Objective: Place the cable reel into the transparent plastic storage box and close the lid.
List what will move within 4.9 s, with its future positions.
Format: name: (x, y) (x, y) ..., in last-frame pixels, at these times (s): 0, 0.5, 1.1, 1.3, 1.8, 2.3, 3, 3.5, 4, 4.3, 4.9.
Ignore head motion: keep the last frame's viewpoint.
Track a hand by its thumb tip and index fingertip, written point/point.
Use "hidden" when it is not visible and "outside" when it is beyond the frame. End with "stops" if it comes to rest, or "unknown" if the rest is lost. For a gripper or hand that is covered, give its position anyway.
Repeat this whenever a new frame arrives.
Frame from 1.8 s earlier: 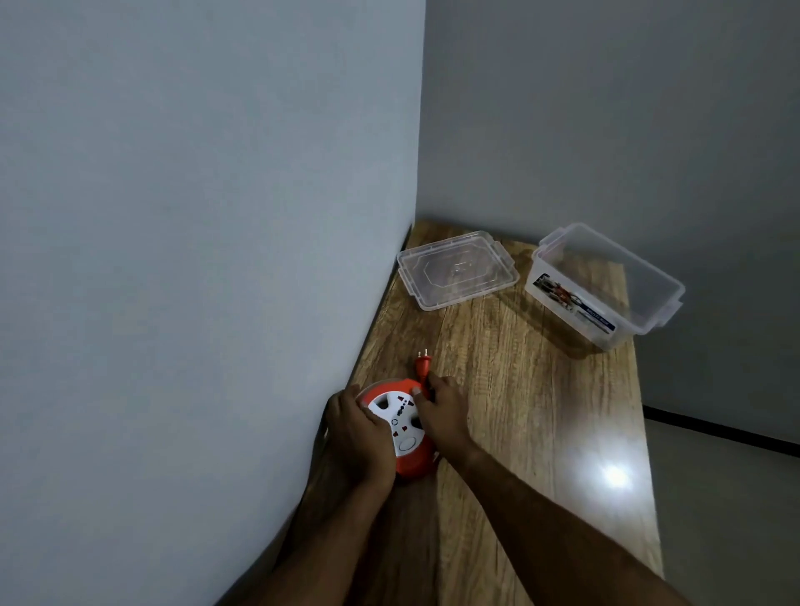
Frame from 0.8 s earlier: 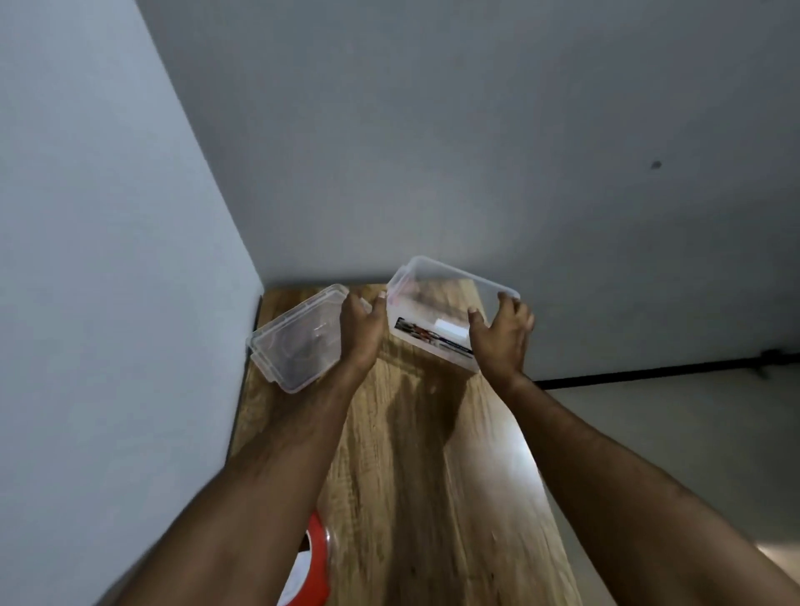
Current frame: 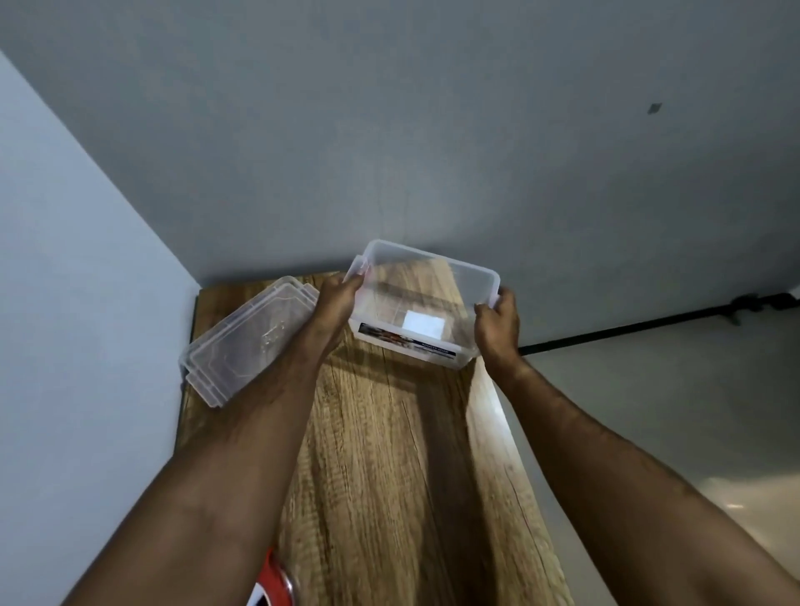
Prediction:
red and white cable reel: (270, 586) (270, 586) (270, 586) (270, 586) (270, 586) outside (221, 603) (265, 499) (410, 462) (409, 482) (414, 485)
transparent plastic storage box: (420, 306) (417, 362) (418, 475) (422, 485) stops
left hand: (368, 263)/(371, 275) (341, 333)/(351, 334) (330, 497)/(337, 495) (334, 513)/(347, 511) (198, 562)/(183, 539) outside outside (197, 540)/(150, 519) (381, 467)/(349, 431) (387, 472)/(371, 431) (393, 474)/(368, 430)
right hand: (482, 307)/(490, 292) (486, 344)/(488, 326) (491, 434)/(484, 404) (489, 443)/(483, 415) (387, 455)/(390, 410) (214, 595)/(219, 535) (184, 600)/(185, 542) (255, 480)/(278, 406) (437, 446)/(473, 395) (436, 472)/(462, 428) (443, 466)/(462, 429)

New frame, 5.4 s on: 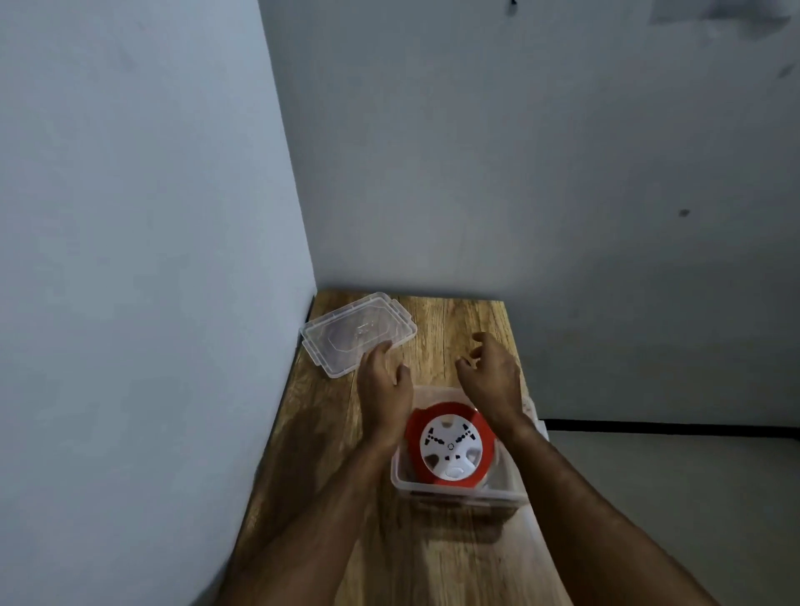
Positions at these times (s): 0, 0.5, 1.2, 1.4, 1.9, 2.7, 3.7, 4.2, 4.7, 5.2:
transparent plastic storage box: (465, 450) (465, 450) (465, 450) (465, 450) (465, 450) (465, 450) (465, 450) (465, 450) (465, 459) (438, 445)
transparent plastic lid: (358, 332) (358, 332) (357, 328) (360, 328) (395, 316) (472, 341) (476, 412) (470, 444) (469, 443) (442, 432)
left hand: (404, 362)/(391, 338) (327, 331)/(313, 329) (329, 331)/(319, 329) (330, 326)/(321, 328) (358, 303)/(344, 305) (430, 317)/(411, 311) (403, 416)/(407, 403) (408, 469)/(408, 440) (417, 463)/(418, 436) (450, 430)/(421, 391)
right hand: (458, 359)/(475, 335) (416, 319)/(429, 302) (390, 322)/(401, 311) (393, 323)/(404, 310) (437, 323)/(446, 307) (544, 325)/(533, 331) (540, 426)/(548, 401) (541, 447)/(544, 417) (540, 437)/(537, 414) (516, 423)/(511, 405)

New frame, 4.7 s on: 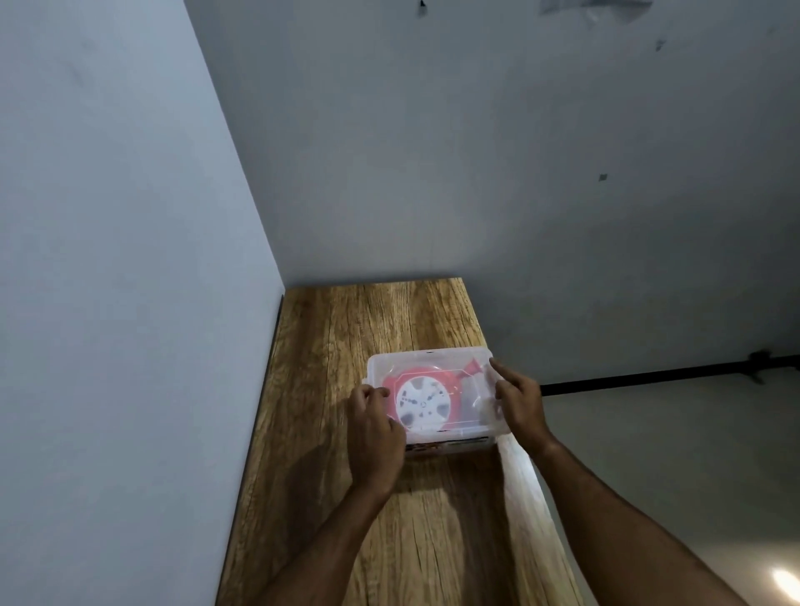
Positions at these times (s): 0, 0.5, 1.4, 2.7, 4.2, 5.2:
red and white cable reel: (422, 401) (412, 391) (368, 368) (368, 368) (368, 366) (370, 275)
transparent plastic storage box: (436, 412) (411, 405) (393, 393) (393, 390) (391, 388) (389, 310)
transparent plastic lid: (435, 394) (411, 389) (387, 374) (386, 372) (384, 368) (383, 285)
left hand: (391, 417)/(389, 394) (416, 384)/(388, 356) (388, 378)/(362, 356) (343, 367)/(338, 378) (341, 367)/(335, 372) (349, 289)/(346, 294)
right hand: (496, 379)/(491, 360) (475, 370)/(468, 356) (445, 361)/(444, 365) (387, 367)/(394, 346) (422, 353)/(433, 338) (415, 272)/(420, 262)

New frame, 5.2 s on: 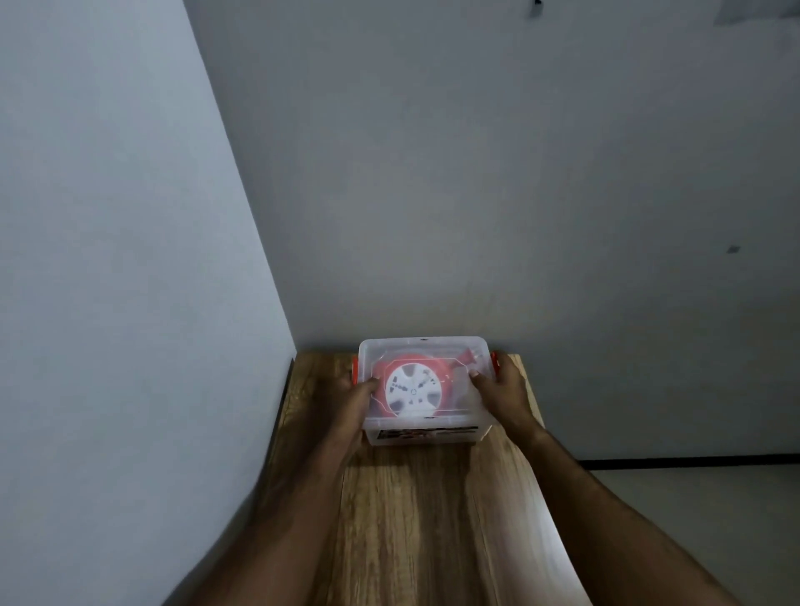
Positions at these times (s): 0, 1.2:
left hand: (378, 382)/(374, 385) (415, 389)/(395, 355)
right hand: (471, 369)/(478, 353) (440, 402)/(450, 376)

